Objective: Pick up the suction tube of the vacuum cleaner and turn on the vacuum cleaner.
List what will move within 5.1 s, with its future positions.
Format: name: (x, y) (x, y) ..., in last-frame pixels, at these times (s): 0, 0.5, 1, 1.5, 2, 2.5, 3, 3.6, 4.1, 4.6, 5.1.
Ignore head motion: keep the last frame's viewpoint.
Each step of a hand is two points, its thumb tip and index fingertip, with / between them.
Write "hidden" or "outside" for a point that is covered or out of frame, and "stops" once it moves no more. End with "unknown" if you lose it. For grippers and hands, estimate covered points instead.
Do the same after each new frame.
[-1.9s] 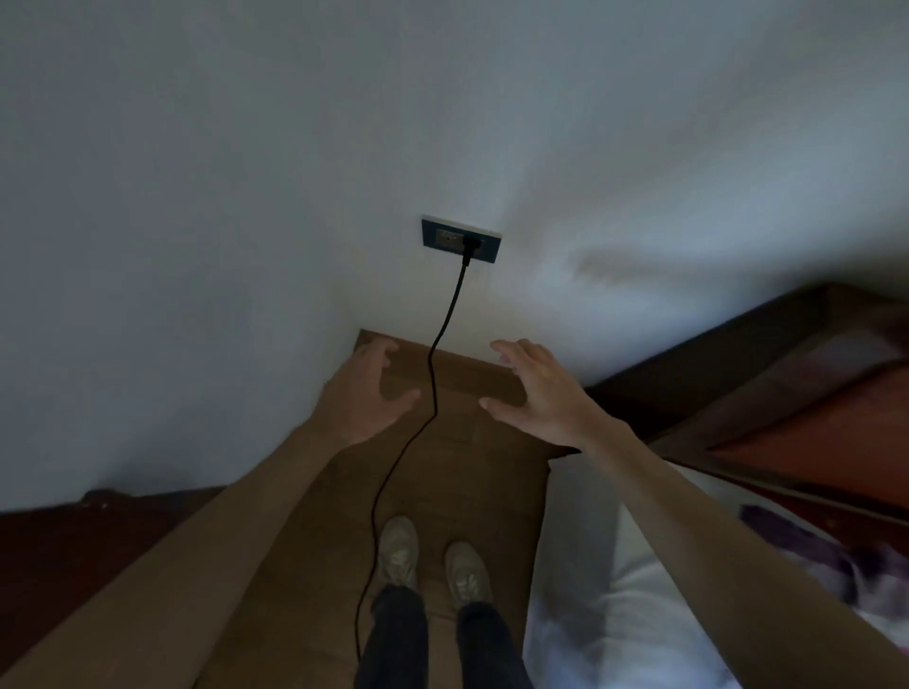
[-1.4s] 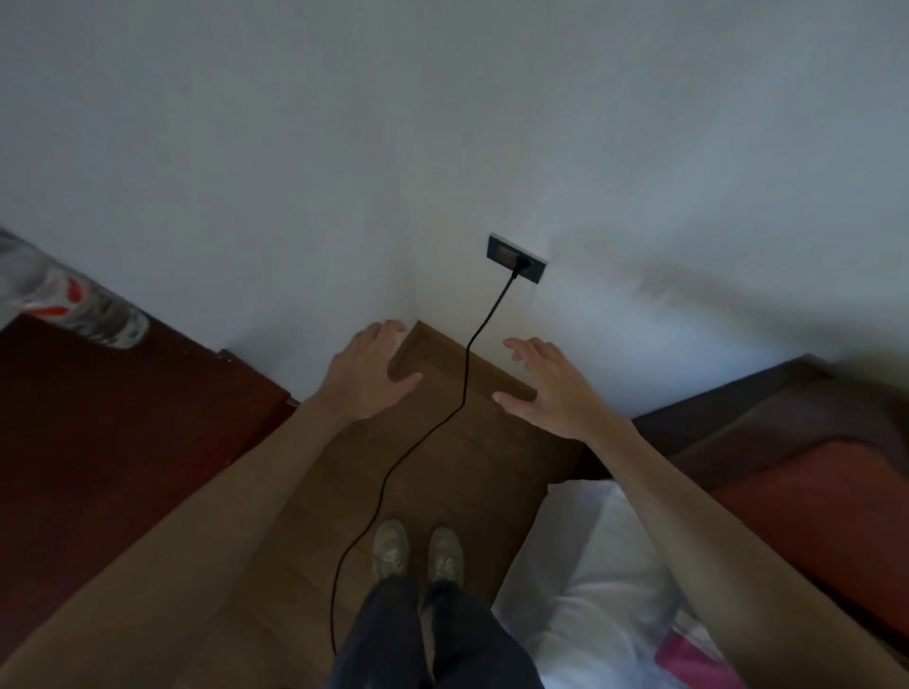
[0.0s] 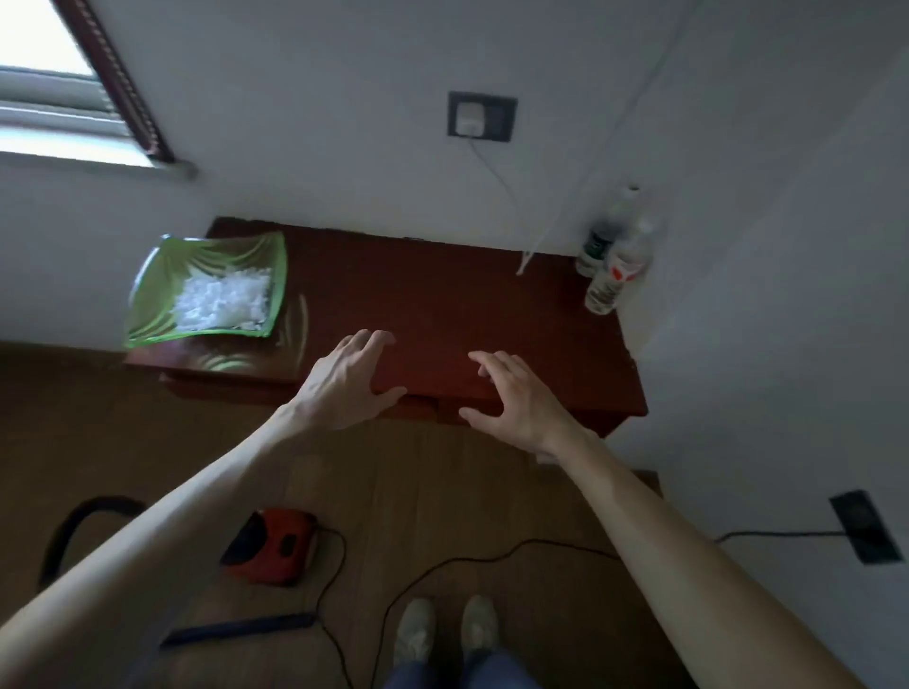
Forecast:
left hand: (404, 390)/(393, 339) (203, 472)/(149, 439) (111, 591)/(22, 582) outside outside outside outside outside outside outside outside
right hand: (458, 406)/(471, 347) (281, 439)/(255, 381) (179, 517)/(130, 466) (38, 547)/outside outside outside outside outside outside outside outside

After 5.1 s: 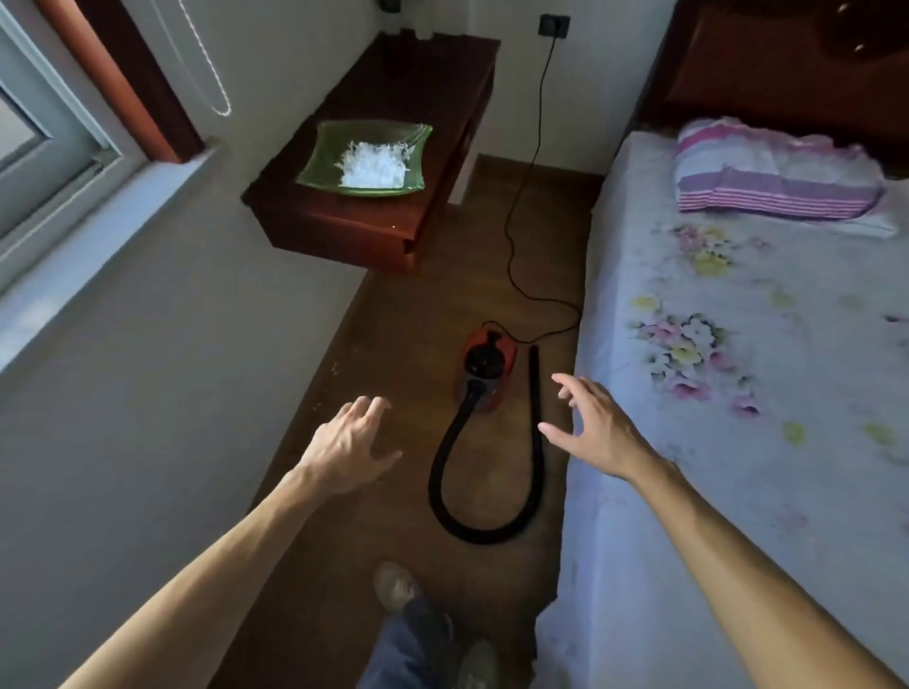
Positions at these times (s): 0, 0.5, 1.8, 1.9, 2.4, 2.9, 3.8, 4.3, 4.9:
black vacuum suction tube with hose: (535, 402) (535, 402) (535, 402) (535, 402) (534, 402) (539, 395) (561, 346) (544, 386) (509, 435)
left hand: (404, 452)/(388, 407) (460, 397)/(453, 357) (537, 391)/(531, 374) (540, 393)/(529, 387) (543, 422)/(525, 422) (548, 425)/(534, 427) (559, 393)/(550, 393) (520, 453)/(510, 449) (467, 535)/(455, 531)
right hand: (542, 423)/(553, 376) (565, 407)/(582, 371) (563, 354)/(576, 349) (558, 361)/(569, 359) (539, 385)/(549, 390) (532, 392)/(539, 393) (546, 343)/(556, 351) (517, 400)/(520, 399) (474, 490)/(466, 473)

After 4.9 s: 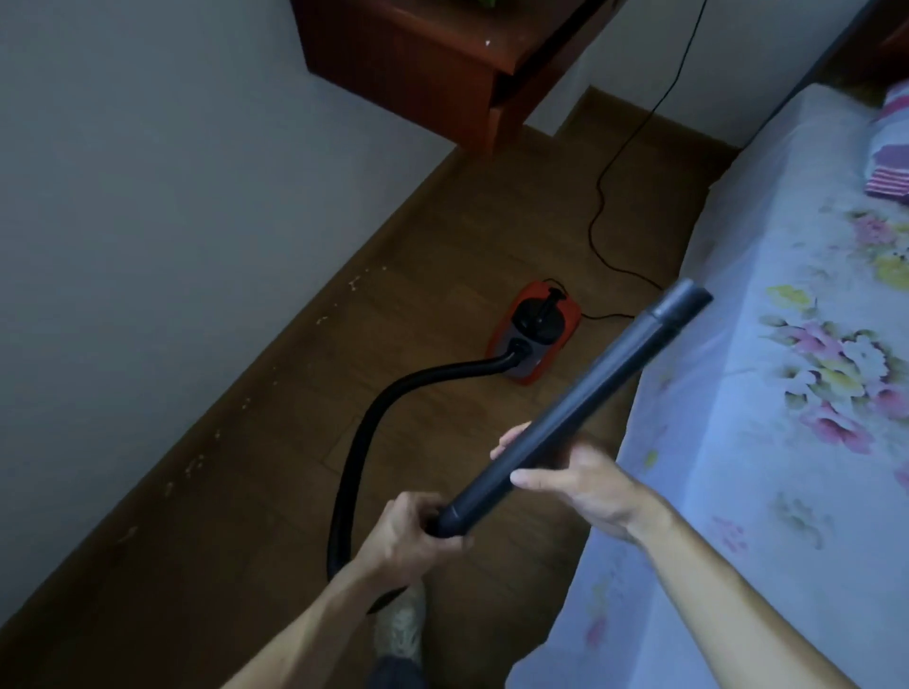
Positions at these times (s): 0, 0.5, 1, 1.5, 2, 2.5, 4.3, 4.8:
black vacuum suction tube with hose: (571, 412) (509, 489) (150, 419) (204, 442) (379, 370) (453, 321) (504, 273) (495, 279)
left hand: (475, 546)/(458, 532) (391, 619)/(379, 590) (196, 624)/(169, 614) (227, 566)/(238, 575) (392, 448)/(381, 440) (458, 368)/(438, 369) (522, 306)/(508, 305) (510, 316)/(499, 313)
right hand: (511, 478)/(503, 447) (414, 564)/(424, 532) (38, 561)/(123, 527) (209, 509)/(217, 488) (383, 396)/(383, 396) (437, 337)/(457, 331) (496, 288)/(501, 289) (540, 285)/(555, 283)

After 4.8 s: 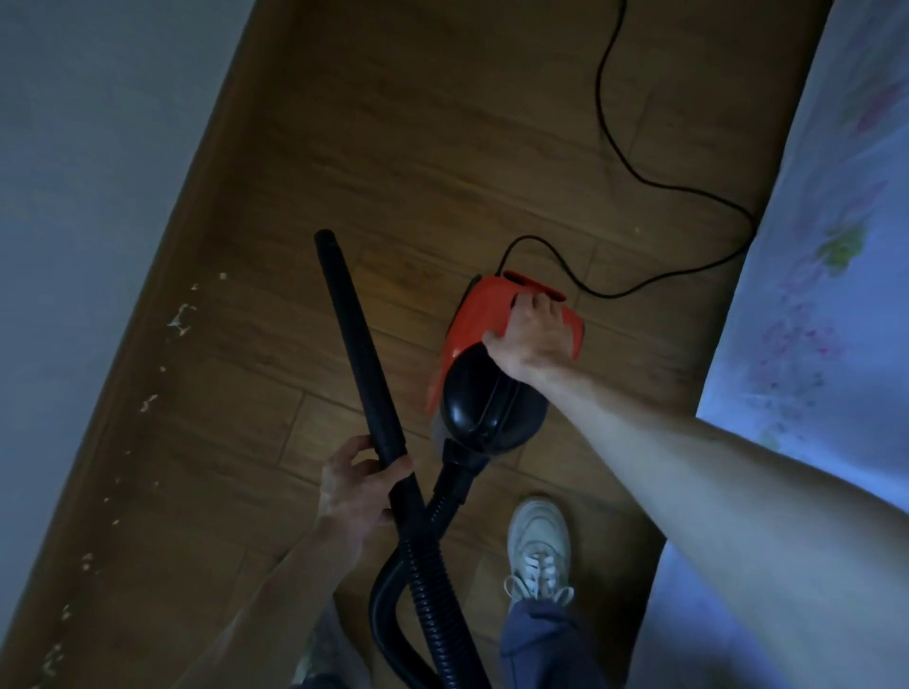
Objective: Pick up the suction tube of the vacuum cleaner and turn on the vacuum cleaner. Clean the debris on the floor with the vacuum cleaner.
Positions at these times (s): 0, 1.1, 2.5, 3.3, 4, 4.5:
black vacuum suction tube with hose: (369, 381) (358, 378) (166, 559) (199, 424) (175, 381) (167, 425)
left hand: (418, 459)/(398, 443) (407, 456)/(389, 443) outside/(235, 632) (252, 502)/(241, 474) (225, 452)/(213, 424) (212, 504)/(195, 472)
right hand: (485, 328)/(521, 301) (390, 371)/(418, 342) (192, 588)/(205, 556) (211, 435)/(215, 424) (187, 393)/(189, 383) (181, 440)/(186, 428)

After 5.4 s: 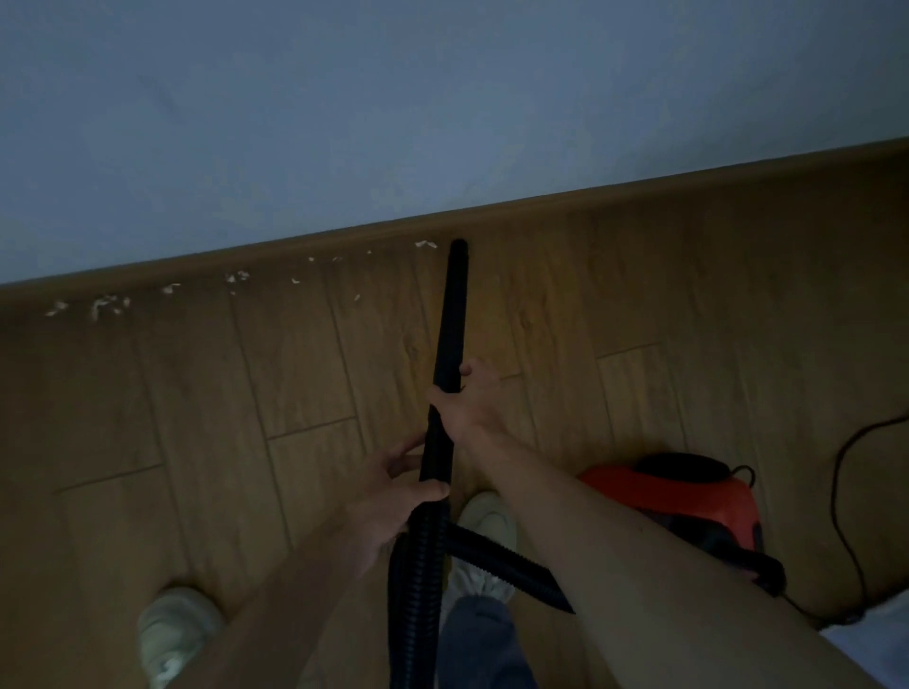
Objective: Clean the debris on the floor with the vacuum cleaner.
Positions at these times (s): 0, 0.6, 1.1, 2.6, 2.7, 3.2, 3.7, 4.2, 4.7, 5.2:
black vacuum suction tube with hose: (447, 367) (411, 370) (460, 416) (234, 423) (239, 412) (239, 405) (155, 449) (189, 424) (177, 449) (161, 456)
left hand: (454, 485)/(437, 431) (416, 493)/(401, 439) (436, 559)/(429, 493) (180, 568)/(197, 505) (193, 548)/(204, 489) (201, 545)/(205, 483) (90, 605)/(101, 537) (155, 568)/(165, 507) (154, 603)/(169, 539) (159, 616)/(182, 546)
right hand: (431, 383)/(449, 377) (395, 384)/(413, 375) (438, 433)/(461, 431) (213, 442)/(240, 432) (224, 429)/(243, 422) (231, 422)/(238, 423) (144, 465)/(175, 452) (183, 439)/(234, 415) (177, 463)/(214, 446) (167, 475)/(200, 446)

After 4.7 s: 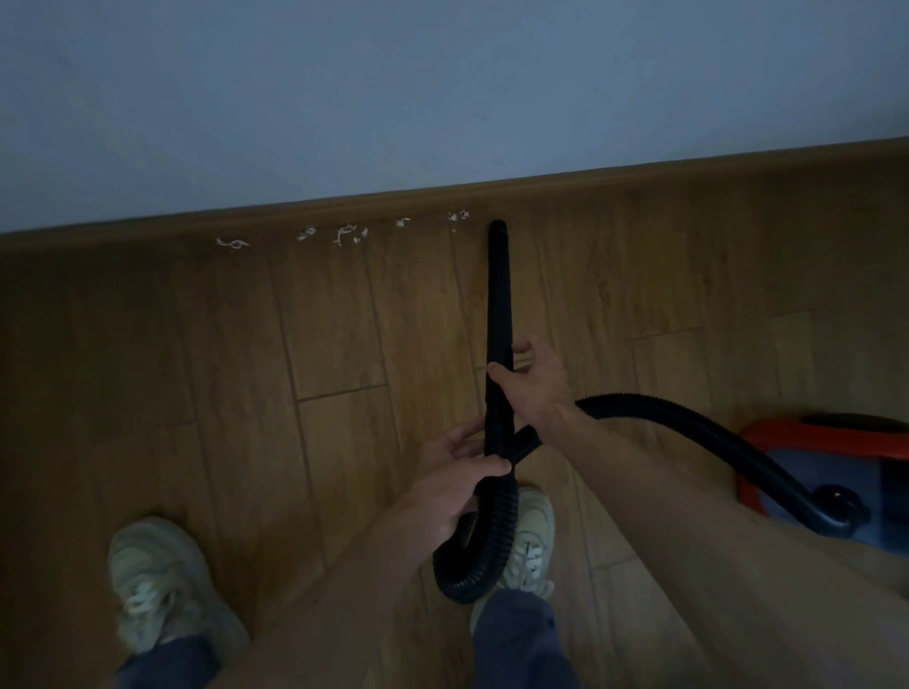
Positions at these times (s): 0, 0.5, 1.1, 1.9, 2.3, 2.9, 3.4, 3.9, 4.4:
black vacuum suction tube with hose: (498, 344) (483, 349) (464, 346) (432, 347) (411, 344) (368, 338) (301, 329) (244, 331) (345, 330)
left hand: (514, 467)/(500, 421) (528, 476)/(506, 429) (525, 461)/(501, 420) (508, 462)/(483, 418) (507, 453)/(479, 414) (468, 427)/(444, 391) (413, 405)/(389, 376) (360, 398)/(343, 373) (434, 437)/(411, 404)
right hand: (489, 360)/(508, 350) (478, 369)/(492, 350) (462, 363)/(475, 339) (435, 368)/(442, 341) (421, 369)/(426, 340) (384, 358)/(382, 332) (324, 354)/(319, 328) (267, 351)/(256, 327) (352, 360)/(359, 324)

